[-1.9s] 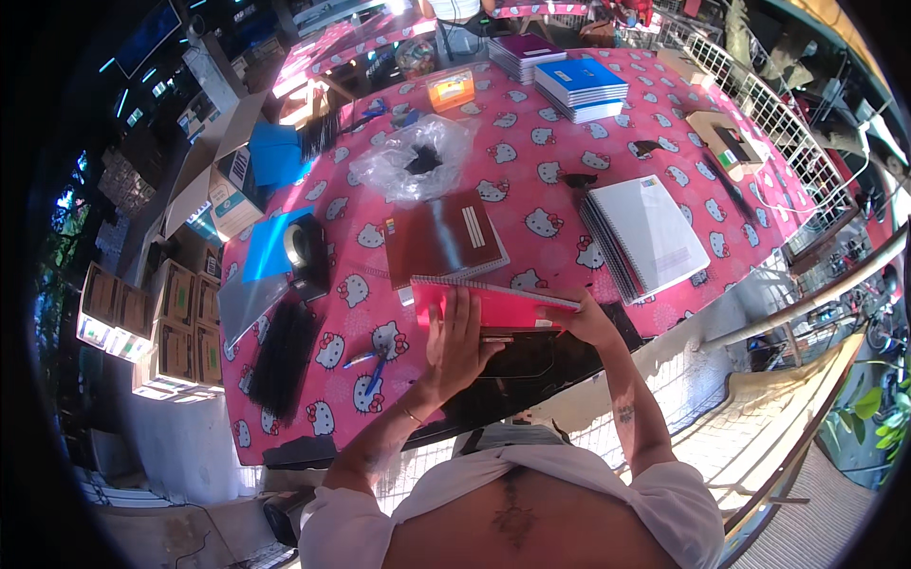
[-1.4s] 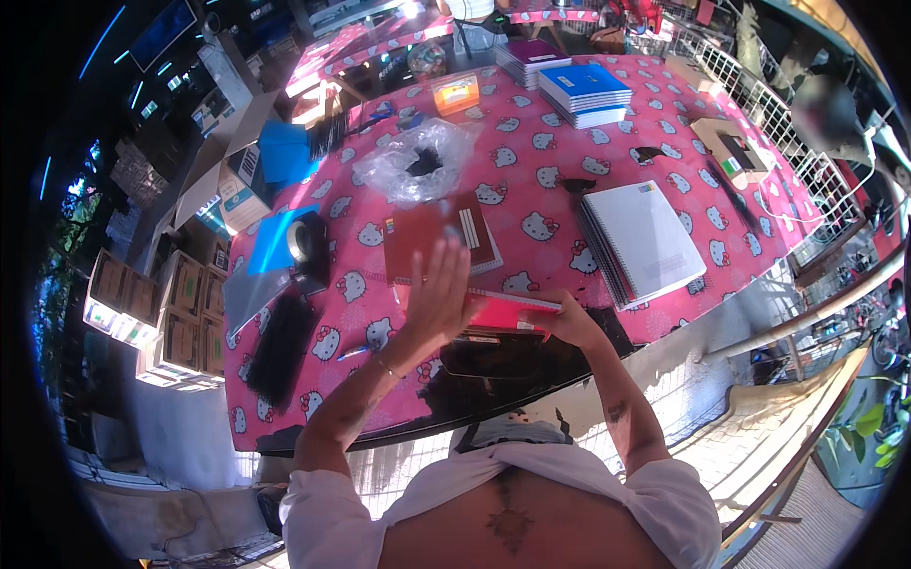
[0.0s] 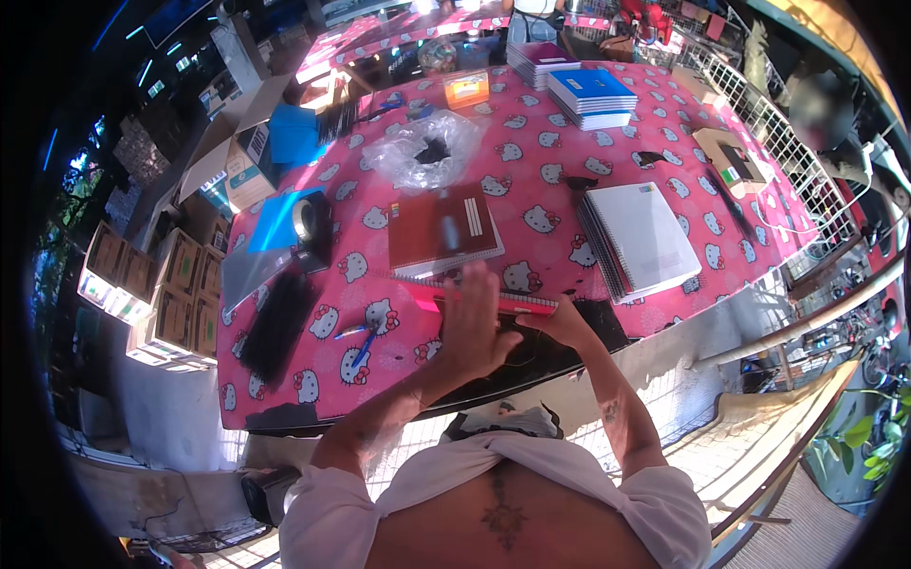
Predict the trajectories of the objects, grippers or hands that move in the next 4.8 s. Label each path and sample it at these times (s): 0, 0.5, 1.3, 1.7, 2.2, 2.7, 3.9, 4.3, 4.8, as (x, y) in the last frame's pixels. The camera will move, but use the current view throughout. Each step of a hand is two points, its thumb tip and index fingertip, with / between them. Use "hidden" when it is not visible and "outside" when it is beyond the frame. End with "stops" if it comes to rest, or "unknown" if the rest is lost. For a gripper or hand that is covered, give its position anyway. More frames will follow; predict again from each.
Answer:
pink spiral notebook: (487, 304) (492, 306) (487, 317) (484, 319) (527, 284) (702, 185) (636, 234) stops
blue-handled pliers: (362, 340) (362, 340) (413, 331) (395, 313) (375, 335) (358, 355) stops
black slotted binding stand: (496, 345) (495, 348) (481, 341) (481, 341) (481, 341) (481, 341) (481, 341) (481, 341) (475, 331)
left hand: (511, 321)/(482, 267) (369, 348)/(354, 327) (394, 321)/(415, 321) (388, 333)/(391, 317) (484, 266)/(484, 243) (670, 148)/(651, 95) (610, 252)/(595, 251) (444, 268)/(446, 251) (449, 263)/(451, 250)
right hand: (522, 319)/(521, 294) (468, 364)/(466, 335) (429, 298)/(430, 287) (437, 302)/(434, 284) (661, 246)/(670, 230) (708, 229)/(707, 214) (665, 239)/(661, 230) (588, 290)/(589, 254) (503, 334)/(501, 304)

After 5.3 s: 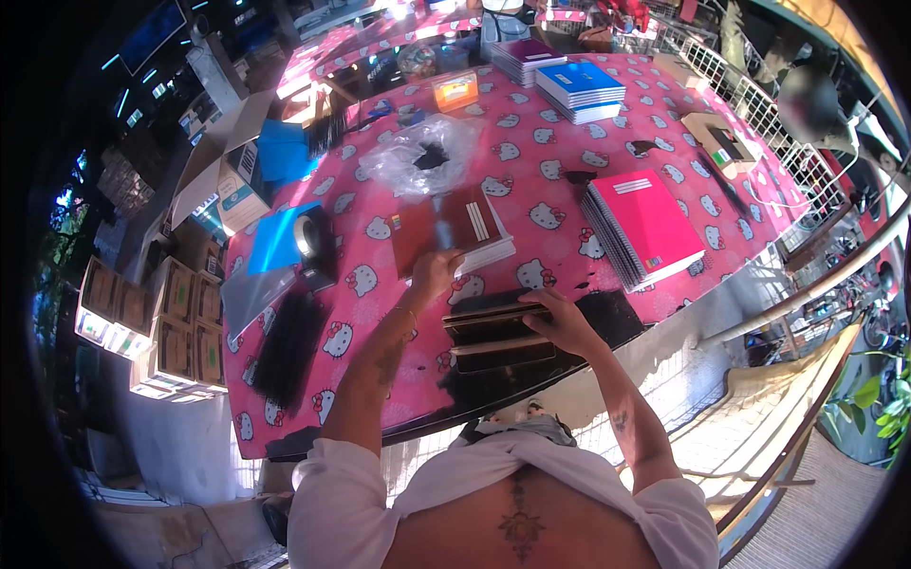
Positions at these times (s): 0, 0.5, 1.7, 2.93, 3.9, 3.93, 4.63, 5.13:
brown notebook: (447, 229) (444, 227) (549, 269) (504, 300) (494, 307) (492, 308) (492, 306) (501, 305)
left hand: (463, 260)/(463, 252) (449, 239)/(448, 241) (517, 254)/(521, 238) (453, 325)/(421, 288) (373, 323)/(370, 314) (383, 325)/(381, 315) (399, 308)/(397, 295) (415, 310)/(414, 291)
right hand: (528, 320)/(525, 298) (505, 261)/(507, 244) (572, 292)/(570, 277) (550, 307)/(561, 280) (432, 306)/(424, 292) stops

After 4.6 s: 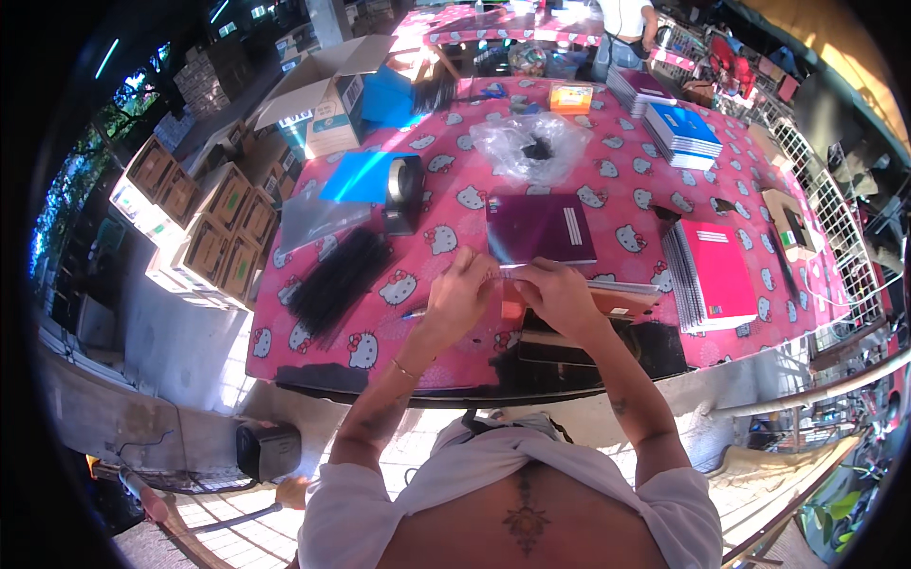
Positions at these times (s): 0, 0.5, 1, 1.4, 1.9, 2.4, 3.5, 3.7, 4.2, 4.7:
black spiral coil: hidden hidden hidden (486, 270) (495, 264) (477, 265) (484, 267) (523, 269) (555, 272) (567, 270)
left hand: (488, 273)/(490, 261) (502, 281)/(508, 262) (508, 279)/(511, 262) (508, 278)/(509, 263) (536, 307)/(509, 257) (543, 324)/(523, 279) (565, 295)/(557, 277) (573, 290)/(563, 258) (560, 334)/(549, 291) (592, 297)/(589, 250)
right hand: (520, 282)/(519, 276) (522, 283)/(516, 270) (521, 282)/(517, 273) (545, 290)/(543, 273) (551, 282)/(548, 274) (588, 291)/(578, 272) (612, 312)/(608, 289) (611, 307)/(605, 286) stops

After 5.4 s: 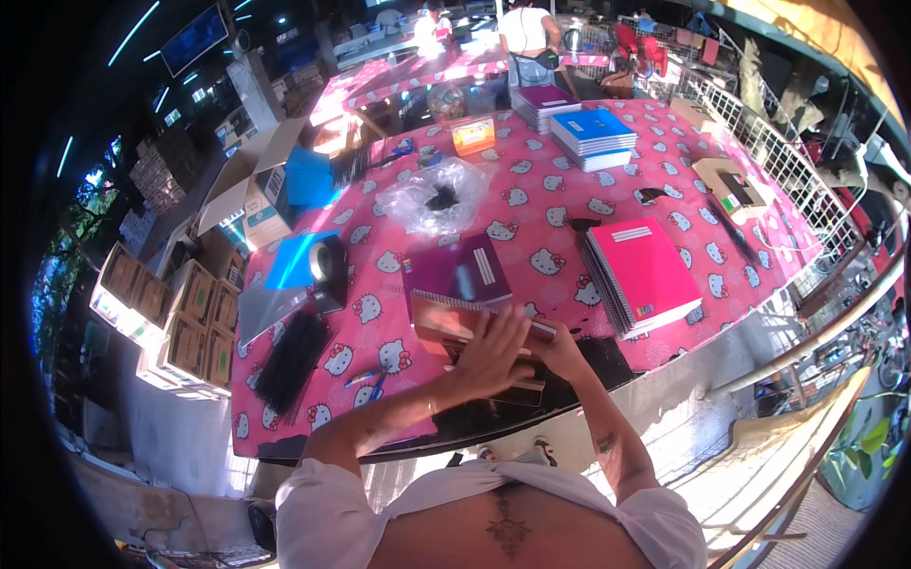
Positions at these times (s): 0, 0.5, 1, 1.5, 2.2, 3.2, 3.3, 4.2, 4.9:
brown notebook: (481, 329) (481, 328) (524, 346) (482, 339) (489, 340) (659, 230) (644, 268) stops
purple notebook: (455, 276) (455, 276) (455, 276) (455, 276) (455, 276) (455, 276) (455, 276) (456, 280) (488, 264)
blue-handled pliers: (372, 384) (372, 384) (373, 379) (401, 393) (404, 345) (375, 386) stops
black slotted binding stand: (505, 381) (480, 366) (493, 374) (470, 372) (484, 363) stops
black spiral coil: (481, 309) (479, 307) (540, 340) (487, 319) (493, 321) (596, 282) (603, 279) (612, 276) (612, 276)
left hand: (532, 369)/(520, 319) (559, 363)/(549, 308) (393, 400)/(384, 374) (385, 380)/(403, 377) (407, 352)/(409, 342) (625, 252)/(608, 222) (623, 272)/(610, 243) (449, 328)/(457, 321) (456, 246)/(450, 239)
right hand: (521, 344)/(515, 321) (527, 347)/(523, 326) (500, 418)/(516, 386) (435, 326)/(425, 303) (435, 327)/(435, 318) (713, 271)/(699, 274) (708, 270)/(691, 274) (550, 340)/(546, 322) (545, 279)/(560, 258)

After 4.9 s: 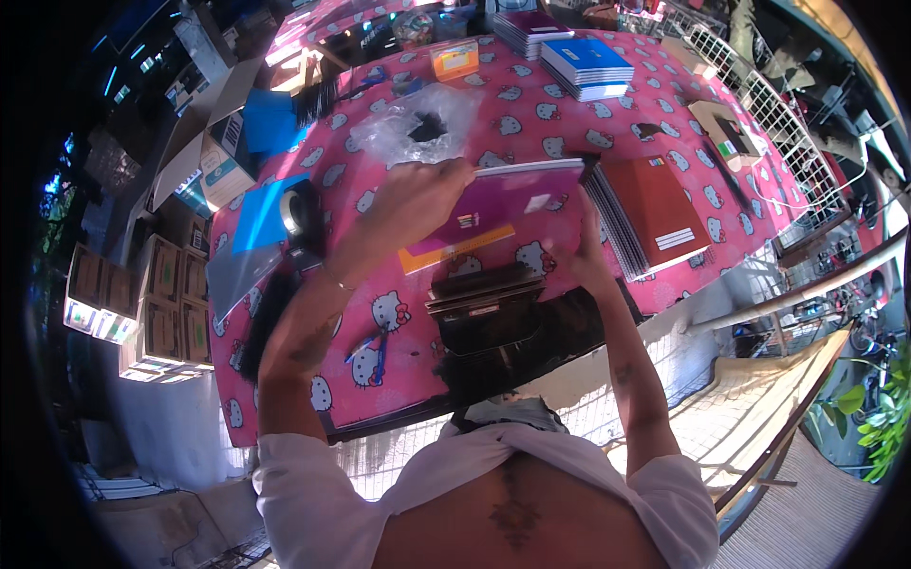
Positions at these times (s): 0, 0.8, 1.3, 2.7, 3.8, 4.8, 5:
purple notebook: (495, 205) (477, 288) (497, 287) (502, 287) stops
left hand: (462, 186)/(454, 179) (470, 299)/(451, 258) (303, 313)/(287, 304) (404, 295)/(399, 280) (399, 285)/(396, 281) (407, 291)/(403, 280) (409, 291)/(404, 282)
right hand: (559, 220)/(575, 198) (517, 293)/(522, 266) (529, 300)/(535, 278) (422, 283)/(423, 277) (423, 280)/(420, 273) (422, 292)/(420, 283) (422, 291)/(420, 281)

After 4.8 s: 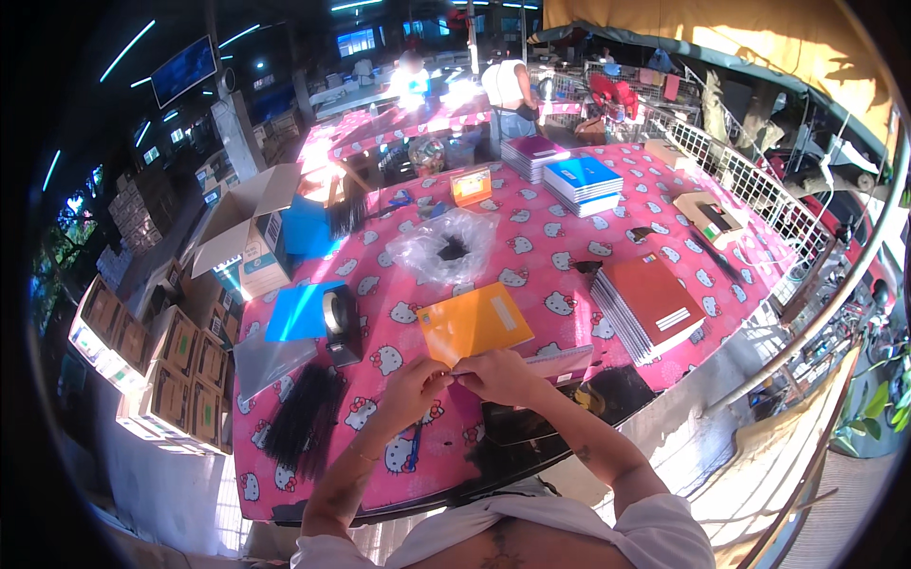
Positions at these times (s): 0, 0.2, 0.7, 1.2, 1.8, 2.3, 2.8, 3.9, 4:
black spiral coil: (424, 374) (426, 374) (418, 381) (415, 382) (418, 381) (418, 377) (414, 378) (445, 366) (497, 366)
left hand: (449, 380)/(445, 371) (450, 380)/(445, 373) (443, 392)/(441, 379) (441, 390)/(437, 380) (438, 390)/(435, 380) (454, 386)/(451, 371) (466, 377)/(457, 369) (496, 400)/(460, 364) (497, 406)/(464, 370)
right hand: (462, 381)/(459, 374) (462, 381)/(459, 373) (463, 384)/(459, 374) (456, 384)/(454, 377) (460, 388)/(454, 378) (487, 380)/(479, 372) (487, 378)/(478, 370) (518, 376)/(506, 360) (515, 376)/(504, 360)

